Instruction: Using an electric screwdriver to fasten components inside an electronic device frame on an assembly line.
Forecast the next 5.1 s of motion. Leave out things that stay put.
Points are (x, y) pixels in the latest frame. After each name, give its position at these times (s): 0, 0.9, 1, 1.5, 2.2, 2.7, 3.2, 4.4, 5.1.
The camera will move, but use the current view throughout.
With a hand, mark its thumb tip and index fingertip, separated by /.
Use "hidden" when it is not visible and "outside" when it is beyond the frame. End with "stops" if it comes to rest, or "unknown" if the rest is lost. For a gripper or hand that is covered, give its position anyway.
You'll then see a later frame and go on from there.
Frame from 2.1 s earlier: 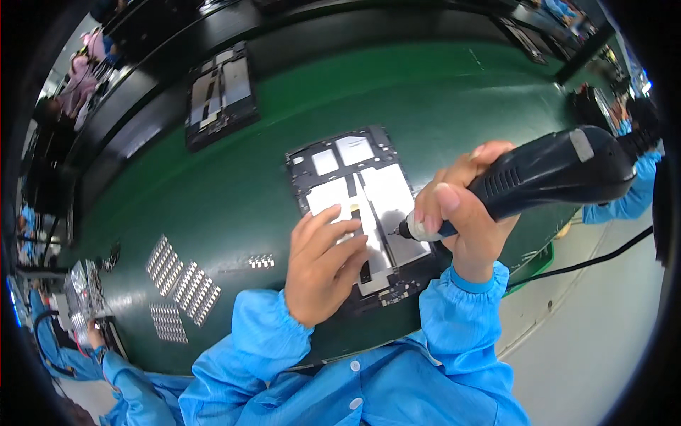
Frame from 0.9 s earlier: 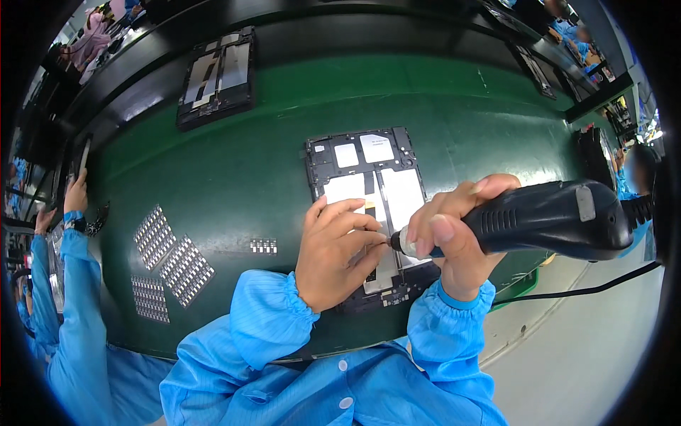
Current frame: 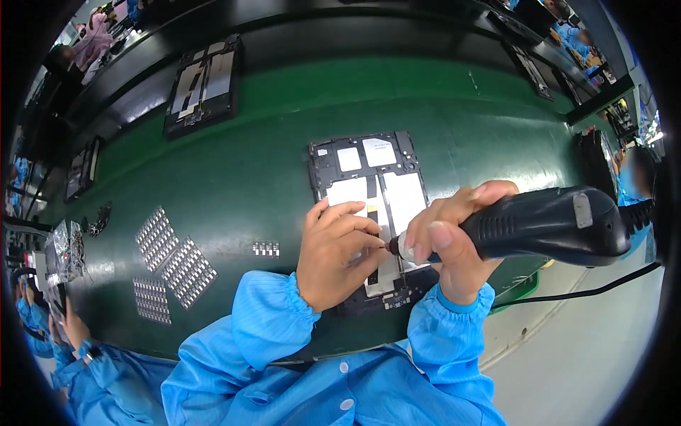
black electric screwdriver: (527, 226) (502, 228) (506, 229) (513, 224) (499, 212) (431, 141) (410, 133) (554, 220) (541, 208)
left hand: (379, 256)/(378, 246) (266, 260)/(262, 244) (265, 258)/(265, 247) (260, 245)/(257, 240) (331, 205)/(331, 198) (335, 205)/(327, 192) (333, 205)/(326, 189) (315, 205)/(301, 195) unknown
right hand: (427, 225)/(480, 186) (432, 225)/(474, 191) (434, 224)/(475, 194) (425, 226)/(475, 190) (389, 216)/(442, 170) (327, 170)/(349, 129) (314, 167)/(336, 128) (508, 204)/(533, 193) (473, 201)/(503, 184)

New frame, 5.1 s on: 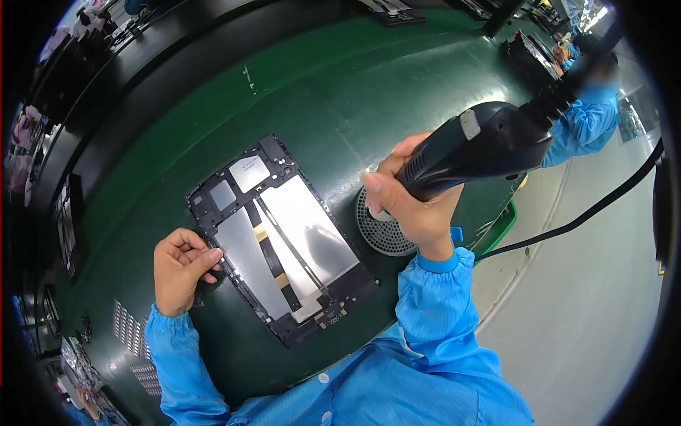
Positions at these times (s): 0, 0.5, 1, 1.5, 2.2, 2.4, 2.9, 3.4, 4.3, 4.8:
black electric screwdriver: (463, 152) (471, 158) (265, 179) (178, 182) (176, 184) (176, 184) (168, 170) (231, 170) (301, 212) (173, 292)
black tablet frame with silver panels: (279, 236) (279, 236) (279, 236) (279, 236) (279, 236) (279, 236) (279, 236) (279, 236) (147, 112) (100, 160)
right hand: (367, 181)/(398, 145) (371, 182)/(402, 145) (195, 235)/(200, 180) (159, 232)/(153, 191) unknown

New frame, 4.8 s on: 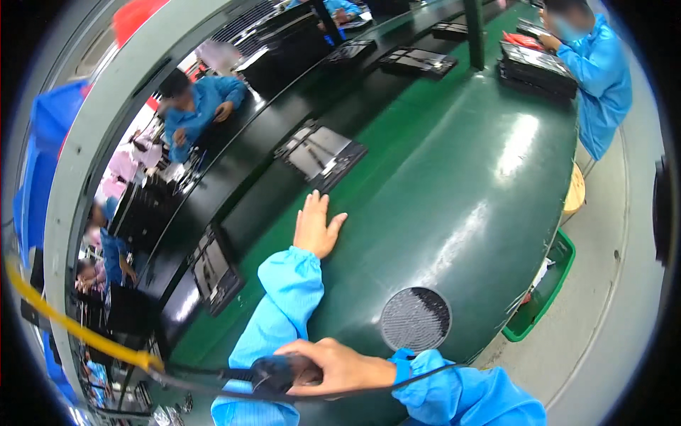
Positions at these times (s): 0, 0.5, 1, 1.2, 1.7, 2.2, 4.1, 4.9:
black electric screwdriver: (279, 375) (275, 364) (267, 352) (282, 311) (331, 300) (344, 312) (394, 298) (289, 383)
black tablet frame with silver panels: (319, 154) (307, 153) (278, 279) (288, 343) (326, 365) stops
short strip of metal brackets: (288, 388) (288, 388) (288, 388) (288, 388) (288, 388) (272, 401) stops
left hand: (343, 218)/(323, 197) (298, 193)/(294, 170) (282, 346)/(270, 325) (290, 397)/(286, 370) (273, 401)/(264, 391) (285, 397)/(277, 391) (322, 388)/(319, 387) (289, 373)/(289, 371)
right hand: (293, 388)/(276, 352) (295, 373)/(290, 351) (295, 357)/(287, 333) (302, 334)/(303, 316) (309, 326)/(310, 302) (321, 327)/(321, 301) (349, 328)/(355, 306) (277, 385)/(273, 361)

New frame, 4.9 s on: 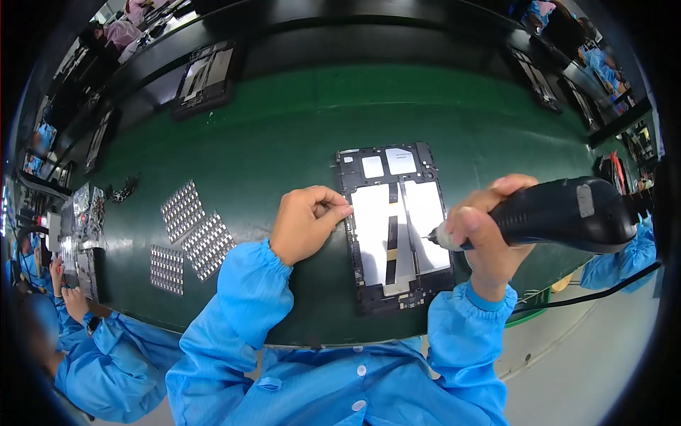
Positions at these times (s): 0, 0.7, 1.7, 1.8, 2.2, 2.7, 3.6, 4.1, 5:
black electric screwdriver: (543, 215) (431, 134) (422, 156) (421, 154) (571, 211) (567, 218) (532, 201) (419, 162) (423, 188)
black tablet frame with silver panels: (396, 226) (396, 226) (396, 226) (396, 226) (389, 228) (389, 243) (400, 246) (398, 249) (401, 251)
left hand: (343, 210)/(340, 208) (352, 206)/(346, 209) (354, 206)/(346, 209) (353, 209)/(345, 211) (344, 211)/(332, 183) (341, 228)/(338, 171) (353, 226)/(350, 174) (351, 220)/(351, 177) (349, 219)/(349, 175)
right hand: (458, 212)/(499, 178) (334, 170)/(355, 137) (324, 188)/(343, 155) (327, 187)/(348, 151) (528, 203)/(555, 172) (512, 207)/(533, 189) (459, 198)/(501, 161) (328, 195)/(351, 157) (324, 215)/(343, 178)

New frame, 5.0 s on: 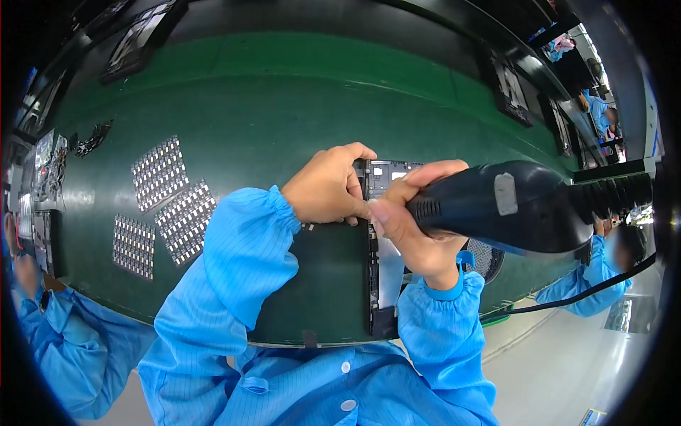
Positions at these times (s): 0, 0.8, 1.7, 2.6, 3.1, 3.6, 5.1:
black electric screwdriver: (495, 207) (545, 224) (435, 211) (521, 198) (554, 222) (561, 237) (563, 239)
black tablet frame with silver panels: (400, 247) (416, 181) (215, 18) stops
black tablet frame with silver panels: (509, 89) (509, 89) (509, 89) (412, 157) (386, 209) stops
short strip of metal brackets: (309, 227) (309, 227) (309, 227) (309, 227) (309, 227) (300, 236) (291, 203)
left hand: (367, 210)/(369, 160) (373, 268)/(387, 247) (467, 115)/(470, 87) (345, 237)/(383, 209) (282, 220)/(289, 193) (288, 234)/(286, 223) (357, 254)/(370, 251)
right hand: (369, 208)/(411, 173) (502, 203)/(530, 194) (427, 234)/(449, 195) (496, 218)/(502, 206) (508, 212)/(526, 200) (521, 220)/(534, 215) (520, 223)/(535, 211)

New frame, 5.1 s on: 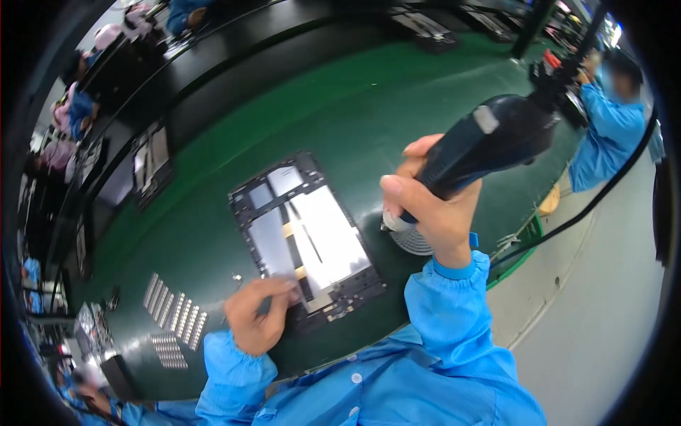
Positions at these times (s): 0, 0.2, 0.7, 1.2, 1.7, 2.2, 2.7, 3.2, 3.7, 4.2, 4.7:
black electric screwdriver: (473, 149) (423, 159) (364, 183) (378, 183) (356, 190) (360, 187) (369, 193) (376, 193) (392, 186) (393, 186) (380, 220)
black tablet frame with silver panels: (305, 240) (305, 240) (305, 240) (305, 240) (305, 240) (305, 240) (305, 240) (305, 240) (305, 240) (305, 240) (328, 245)
tiny metal bracket: hidden hidden hidden hidden hidden (195, 270) (202, 266) (243, 259) (259, 239) (262, 236) hidden
left hand: (285, 292)/(288, 285) (301, 278)/(302, 264) (310, 280)/(308, 270) (281, 279)/(283, 265) (211, 271)/(209, 262) (203, 281)/(202, 272) (198, 268)/(193, 261) (241, 263)/(234, 258) (256, 243)/(258, 238) (259, 239)/(257, 234) (287, 248)/(258, 193)
right hand: (387, 182)/(406, 153) (327, 211)/(346, 165) (286, 235)/(300, 182) (286, 241)/(302, 190) (281, 240)/(291, 192) (294, 225)/(309, 177) (309, 226)/(322, 181) (307, 229)/(322, 183) (306, 231)/(322, 187) (305, 232)/(320, 186) (291, 263)/(312, 206)

